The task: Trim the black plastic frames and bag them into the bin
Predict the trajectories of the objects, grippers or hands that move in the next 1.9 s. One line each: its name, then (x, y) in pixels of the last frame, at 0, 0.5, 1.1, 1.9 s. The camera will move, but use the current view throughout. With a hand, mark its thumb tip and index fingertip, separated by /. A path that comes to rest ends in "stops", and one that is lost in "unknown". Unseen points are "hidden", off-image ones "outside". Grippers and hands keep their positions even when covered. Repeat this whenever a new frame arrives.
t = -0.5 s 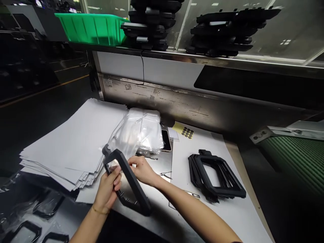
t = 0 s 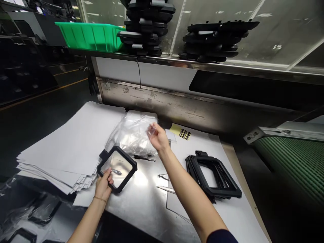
black plastic frame: (117, 169) (104, 203) outside outside
clear plastic bag: (131, 138) (121, 151) (111, 171) outside
left hand: (110, 167)/(111, 168) (99, 177)/(102, 173) (68, 241)/(74, 216) outside
right hand: (154, 120)/(149, 120) (128, 144)/(128, 148) (119, 158)/(121, 165) outside

